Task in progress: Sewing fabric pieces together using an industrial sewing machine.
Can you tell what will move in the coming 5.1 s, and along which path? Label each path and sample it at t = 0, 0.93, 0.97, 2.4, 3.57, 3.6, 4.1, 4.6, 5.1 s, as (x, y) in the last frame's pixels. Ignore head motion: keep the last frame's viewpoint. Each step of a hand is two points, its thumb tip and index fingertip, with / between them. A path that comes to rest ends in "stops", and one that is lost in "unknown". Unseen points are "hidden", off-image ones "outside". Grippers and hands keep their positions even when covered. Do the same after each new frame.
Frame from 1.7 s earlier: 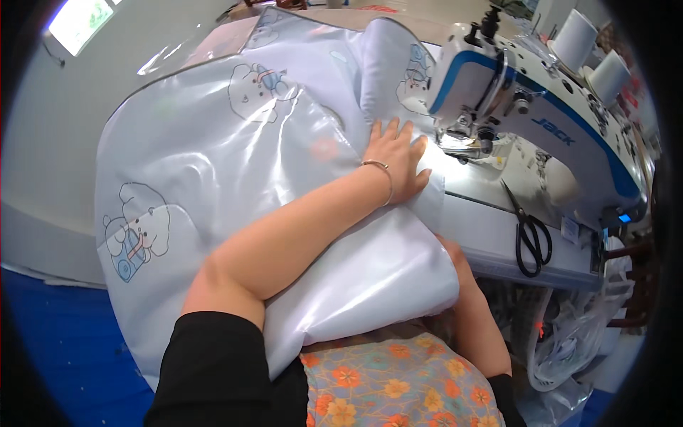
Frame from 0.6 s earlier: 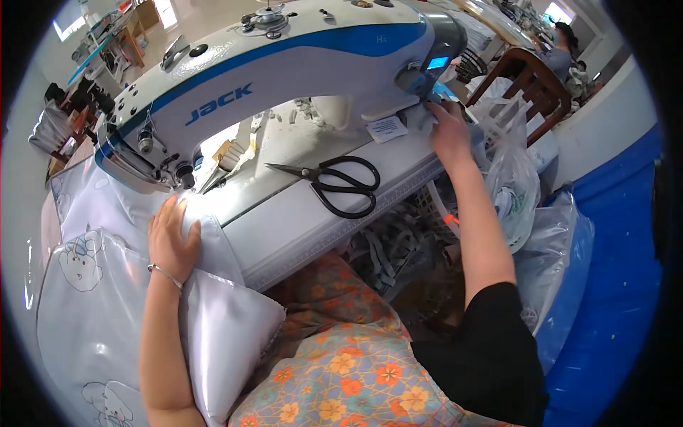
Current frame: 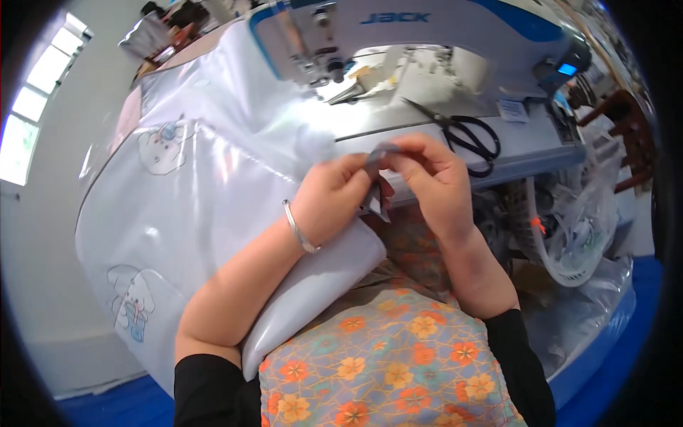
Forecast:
short grey strap with black buckle: (377, 184) (361, 179) (363, 179) hidden hidden hidden (293, 118) (291, 114) (287, 111)
left hand: (378, 174)/(383, 166) (356, 175)/(365, 173) (357, 177)/(366, 174) (319, 131)/(331, 116) (327, 140)/(329, 116) (328, 140)/(329, 115) (329, 140)/(330, 114) (327, 134)/(329, 115) (324, 142)/(326, 119)
right hand: (396, 164)/(392, 149) (381, 171)/(370, 159) (380, 169)/(372, 158) (350, 243)/(339, 233) (370, 217)/(375, 211) (367, 189)/(369, 183) (347, 119)/(336, 110) (358, 100)/(354, 91) (357, 155)/(349, 141)

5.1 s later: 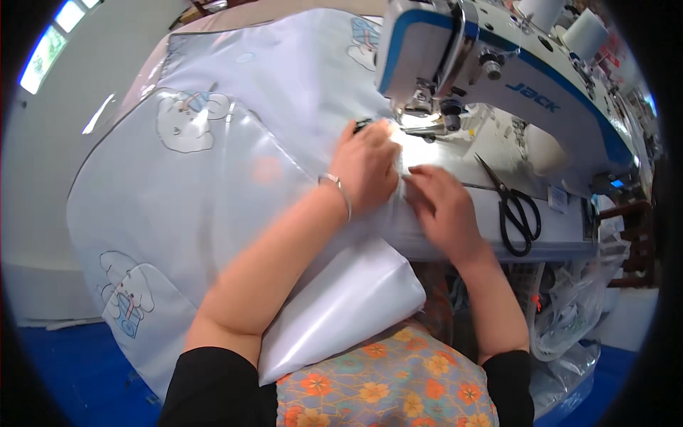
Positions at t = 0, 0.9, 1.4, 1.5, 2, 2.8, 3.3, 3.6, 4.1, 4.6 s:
large white cartoon-print fabric cover: (240, 181) (142, 237) (243, 141) (237, 149) (235, 188) (229, 179) (229, 168) (233, 157) (245, 178) (263, 154)
short grey strap with black buckle: (363, 125) (385, 116) (385, 116) (385, 116) (385, 116) hidden hidden hidden hidden hidden
right hand: (414, 196)/(412, 179) (318, 283)/(294, 279) (377, 310)/(360, 299) (378, 312)/(360, 302) (370, 312)/(358, 299) (387, 229)/(371, 210) (386, 183)/(368, 163) (378, 179)/(361, 138) (385, 227)/(363, 220) (394, 184)/(378, 173)

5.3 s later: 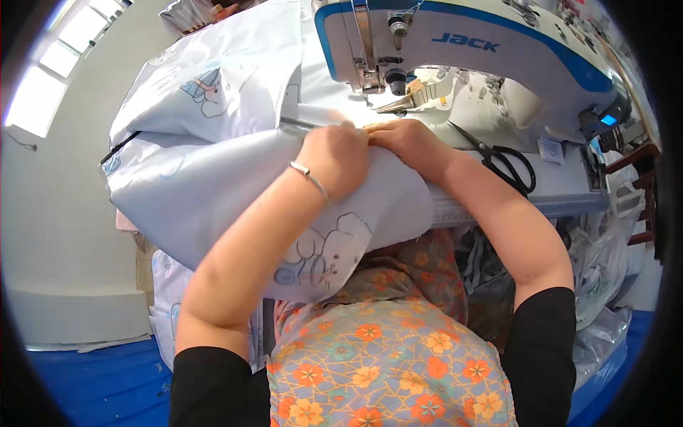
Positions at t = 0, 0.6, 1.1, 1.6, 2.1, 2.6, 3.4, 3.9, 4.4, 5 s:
large white cartoon-print fabric cover: (251, 155) (259, 151) (268, 134) (273, 133) (266, 137) (237, 132) (235, 132) (243, 139) (249, 133) (232, 174)
left hand: (352, 152)/(351, 146) (369, 155)/(360, 126) (369, 147)/(363, 123) (358, 141)/(357, 124) (344, 234)/(355, 207) (285, 177)/(299, 165) (299, 164)/(303, 151) (349, 206)/(345, 205) (317, 62)/(321, 56) (222, 145)/(204, 135)
right hand: (379, 149)/(361, 145) (389, 142)/(370, 130) (397, 143)/(378, 133) (389, 145)/(371, 136) (387, 141)/(369, 130) (389, 154)/(369, 142) (376, 154)/(359, 137) (381, 150)/(368, 130) (325, 242)/(309, 223) (368, 261)/(349, 250)

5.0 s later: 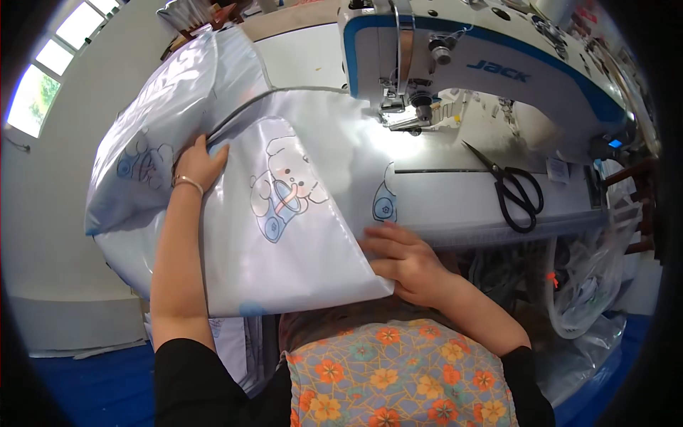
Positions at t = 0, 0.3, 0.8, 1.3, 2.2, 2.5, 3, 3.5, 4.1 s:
large white cartoon-print fabric cover: (240, 187) (240, 195) (247, 175) (240, 179) (281, 239) (281, 194) (304, 232) stops
left hand: (224, 151)/(204, 139) (332, 155)/(336, 128) (379, 161)/(373, 152) (320, 238)/(283, 245) (244, 297)/(232, 273) (216, 221)/(209, 213) (201, 242)/(200, 233) (292, 178)/(302, 164) (351, 212)/(361, 203)
right hand: (378, 278)/(360, 267) (379, 271)/(367, 258) (392, 259)/(380, 240) (393, 246)/(380, 229) (365, 326)/(350, 322) (351, 308)/(340, 302) (475, 284)/(472, 281) (465, 304)/(465, 306) (475, 312)/(473, 312)

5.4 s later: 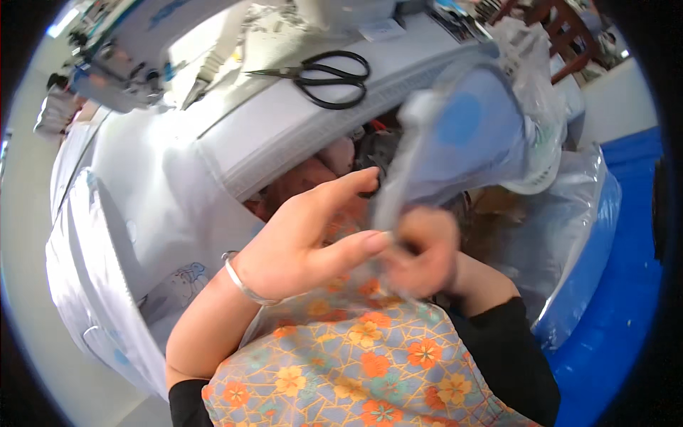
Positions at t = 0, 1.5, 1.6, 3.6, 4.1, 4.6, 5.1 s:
large white cartoon-print fabric cover: (144, 235) (144, 235) (144, 235) (103, 159) (97, 166) stops
grey-trimmed puppy-print panel: (454, 155) (147, 258) (148, 257) (151, 231) (173, 232) (166, 233) (147, 212)
long curled grey ribbon strap: hidden hidden hidden hidden hidden (474, 109) (420, 80)
left hand: (341, 217)/(347, 190) (202, 146)/(196, 125) (203, 146)/(197, 125) (199, 137)/(191, 130) (182, 143)/(178, 119) (182, 143)/(176, 120) (253, 173)/(261, 117)
right hand: (382, 251)/(375, 241) (268, 201)/(247, 184) (273, 209)/(255, 190) (221, 113)/(214, 113) (498, 101)/(500, 101) (486, 107)/(484, 110) (397, 125)/(396, 118)

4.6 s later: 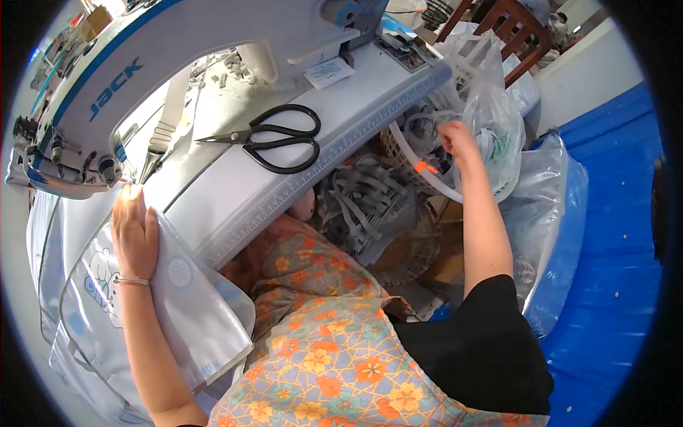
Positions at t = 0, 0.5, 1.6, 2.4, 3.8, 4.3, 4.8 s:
large white cartoon-print fabric cover: (64, 230) (64, 230) (64, 230) (64, 230) (82, 225) (72, 201) (55, 231)
grey-trimmed puppy-print panel: (149, 304) (134, 308) (141, 317) (132, 311) (130, 311) (101, 307) (101, 294)
long curled grey ribbon strap: (429, 130) (366, 139) (100, 256) (109, 270) (74, 244) stops
left hand: (146, 212)/(137, 188) (222, 254)/(218, 204) (149, 210)/(147, 201) (153, 208)/(150, 201) (131, 426)/(136, 423) (69, 385)/(71, 386) unknown
right hand: (441, 126)/(439, 129) (352, 185)/(351, 179) (155, 181)/(167, 176) (162, 186)/(160, 183) (216, 261)/(198, 263) (201, 258)/(185, 256) (208, 265)/(184, 266)

